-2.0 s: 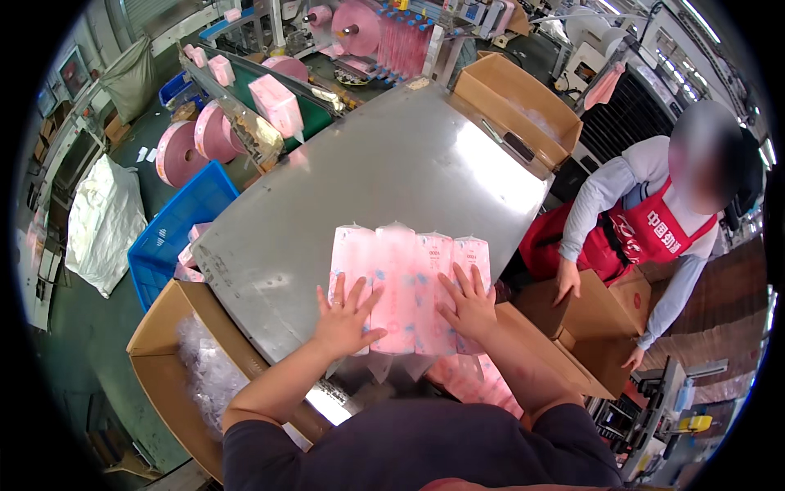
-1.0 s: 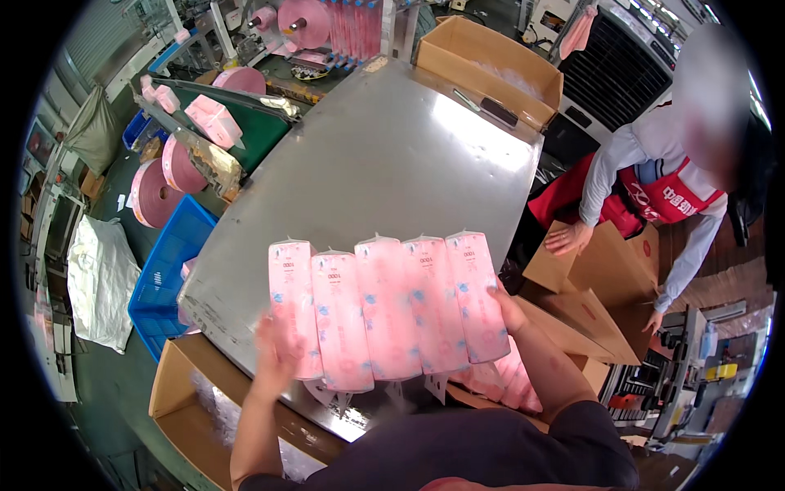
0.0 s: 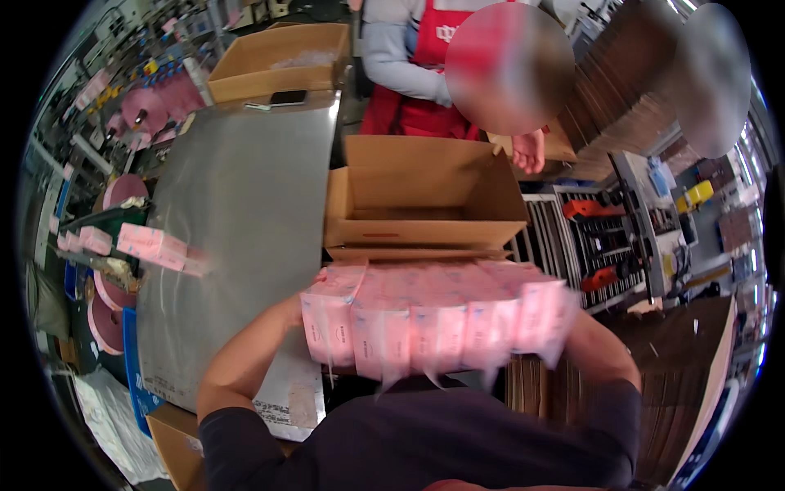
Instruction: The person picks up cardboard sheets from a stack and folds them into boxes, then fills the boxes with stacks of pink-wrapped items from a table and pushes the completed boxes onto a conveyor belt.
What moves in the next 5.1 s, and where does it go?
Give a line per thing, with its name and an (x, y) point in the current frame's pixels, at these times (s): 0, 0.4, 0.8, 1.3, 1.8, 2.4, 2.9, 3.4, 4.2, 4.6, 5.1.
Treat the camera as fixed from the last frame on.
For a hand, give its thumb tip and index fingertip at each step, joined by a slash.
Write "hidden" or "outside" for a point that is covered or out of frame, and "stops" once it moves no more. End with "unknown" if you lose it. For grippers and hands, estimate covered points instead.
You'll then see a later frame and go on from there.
row of pink-wrapped packs: (439, 317) (489, 300) (481, 296) (494, 293) (494, 293) hidden hidden hidden hidden hidden hidden
pink-wrapped pack: (331, 313) (389, 313) (390, 310) (390, 307) hidden hidden hidden hidden hidden hidden hidden
brown cardboard box: (423, 260) (423, 260) (423, 260) (486, 302) (484, 291) (477, 297) (563, 258) (603, 236) (658, 285) (658, 285) hidden
foldable cardboard box with red logo: hidden hidden hidden hidden hidden hidden hidden hidden (718, 405) hidden (561, 383)
left hand: (327, 282)/(336, 281) (407, 333)/(389, 293) (413, 347)/(415, 312) (352, 304)/(323, 294) (418, 339)/(419, 299) (383, 298)/(366, 285) (498, 275)/(482, 270) (542, 262)/(530, 259) (430, 327)/(428, 319) (444, 351)/(437, 311) (388, 363)/(372, 360)
right hand: (514, 285)/(510, 285) (508, 302)/(520, 284) (498, 337)/(489, 310) (551, 289)/(563, 283) (484, 293)/(490, 278) (483, 320)/(492, 298) (564, 260)/(567, 245) (601, 245)/(607, 236) (690, 404)/(700, 402) (687, 402)/(688, 414) (602, 297)/(631, 281)

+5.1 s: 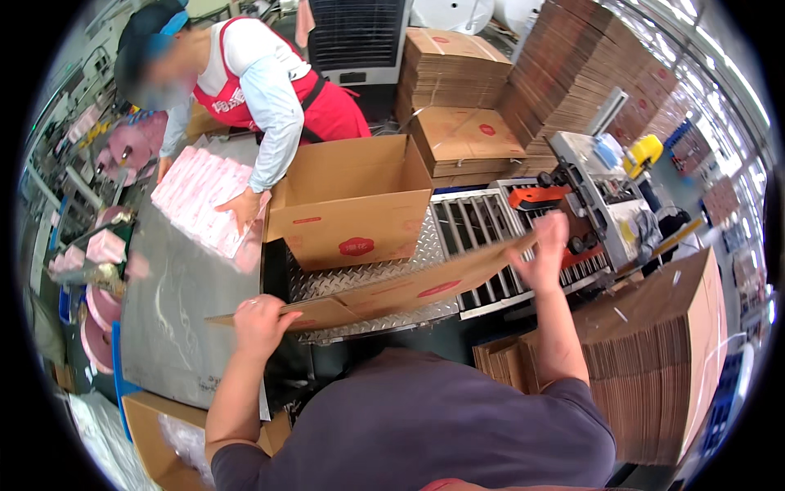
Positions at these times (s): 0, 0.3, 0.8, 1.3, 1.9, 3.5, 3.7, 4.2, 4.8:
foldable cardboard box with red logo: (392, 292) (390, 288) (412, 283) (415, 292) (392, 286) (353, 290) (348, 281) stops
left hand: (295, 316)/(278, 308) (324, 331)/(315, 308) (403, 340)/(399, 320) (391, 307)/(382, 272) (293, 286)/(295, 288) (262, 313)/(284, 313) (246, 339)/(245, 333) (250, 440)/(234, 438) (229, 460)/(223, 458)
right hand: (512, 249)/(535, 224) (459, 258)/(464, 250) (468, 276)/(440, 261) (448, 248)/(438, 225) (478, 274)/(474, 269) (429, 288)/(447, 261) (438, 287)/(438, 273) (431, 280)/(431, 272) (429, 279)/(429, 272)

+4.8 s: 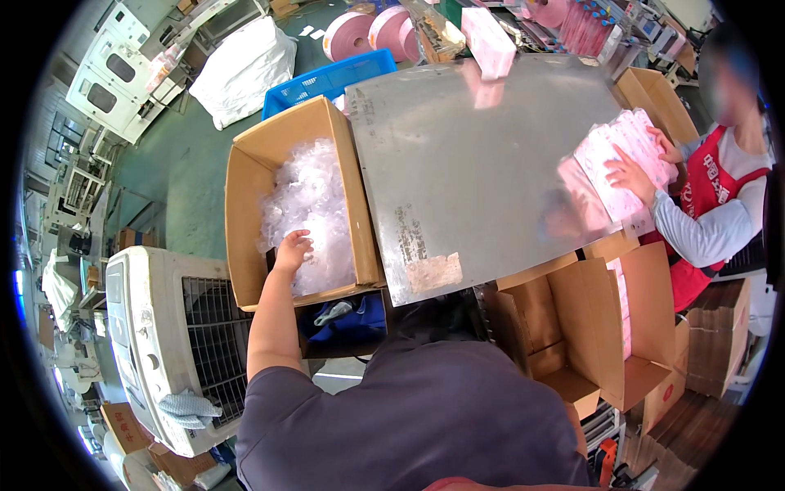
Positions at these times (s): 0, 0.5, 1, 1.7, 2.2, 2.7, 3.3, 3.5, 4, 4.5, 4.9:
foldable cardboard box with red logo: (546, 331) (546, 331) (543, 340) (555, 363) (566, 354) (576, 328) stops
small clear plastic pieces: (302, 243) (320, 223) (574, 388) hidden hidden hidden hidden hidden hidden hidden hidden
pink-wrapped pack: hidden hidden hidden (558, 118) (558, 118) (558, 118) (550, 135) (553, 178) (580, 168) stops
pink-wrapped pack: hidden hidden hidden hidden (516, 47) (516, 47) (516, 47) (515, 57) (553, 157) stops
pink-wrapped pack: hidden hidden hidden hidden hidden (486, 4) (486, 4) (486, 4) (486, 4) (532, 118) (524, 140)
pink-wrapped pack: hidden hidden hidden hidden hidden hidden outside outside outside outside (519, 42)
left hand: (311, 243)/(310, 234) (323, 221)/(321, 209) (554, 364)/(565, 335) (537, 333)/(539, 322) (543, 340)/(543, 327) (522, 202)/(523, 185) (562, 192)/(567, 171) (564, 123)/(559, 102) (564, 122)/(563, 105) (540, 158)/(548, 135) (518, 100)/(509, 96)

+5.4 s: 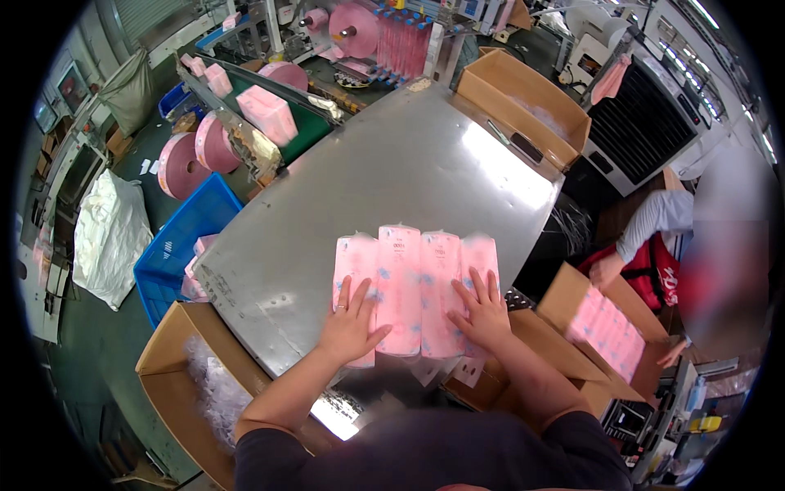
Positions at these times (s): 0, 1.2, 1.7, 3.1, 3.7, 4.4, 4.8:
pink-wrapped pack: (481, 288) (478, 295) (660, 404) (547, 396) hidden hidden hidden
pink-wrapped pack: (440, 292) (434, 299) (630, 399) (527, 389) hidden hidden hidden
pink-wrapped pack: (399, 290) (390, 294) (590, 394) (508, 380) hidden hidden hidden
pink-wrapped pack: (356, 295) (360, 287) (566, 378) (490, 370) hidden hidden hidden
pink-wrapped pack: (266, 114) (308, 279) (523, 363) (473, 360) hidden hidden hidden
pink-wrapped pack: (217, 80) (217, 80) (217, 80) (369, 195) (470, 277) (448, 216) (467, 216)
pink-wrapped pack: hidden (398, 137) (398, 137) (398, 137) (347, 159) (435, 236) (447, 242)
pink-wrapped pack: hidden hidden hidden (280, 109) (280, 109) (280, 109) (405, 216)
left hand: (387, 328)/(375, 300) (288, 271)/(307, 270) (490, 298)/(503, 331) (422, 222)/(408, 203) (390, 159)/(367, 136) (421, 194)/(408, 166) (434, 271)/(425, 237)
right hand: (451, 315)/(457, 284) (492, 282)/(465, 283) (662, 365)/(642, 353) (499, 383)/(501, 366) (461, 301)/(484, 265) (457, 259)/(481, 227) (451, 249)/(477, 220)

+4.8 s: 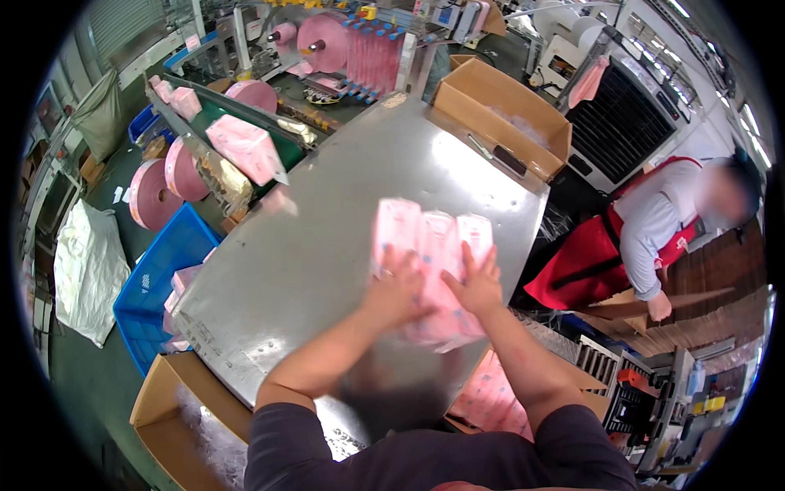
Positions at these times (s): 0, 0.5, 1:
pink-wrapped pack: (476, 270) (483, 293) (482, 335)
pink-wrapped pack: (438, 273) (446, 295) (438, 337)
pink-wrapped pack: (396, 258) (402, 287) (402, 287)
pink-wrapped pack: (245, 149) (302, 205) (357, 346)
left hand: (428, 306)/(415, 270) (343, 208)/(323, 195) (393, 395)/(376, 366)
right hand: (443, 280)/(468, 246) (454, 300)/(475, 265) (454, 348)/(470, 311)

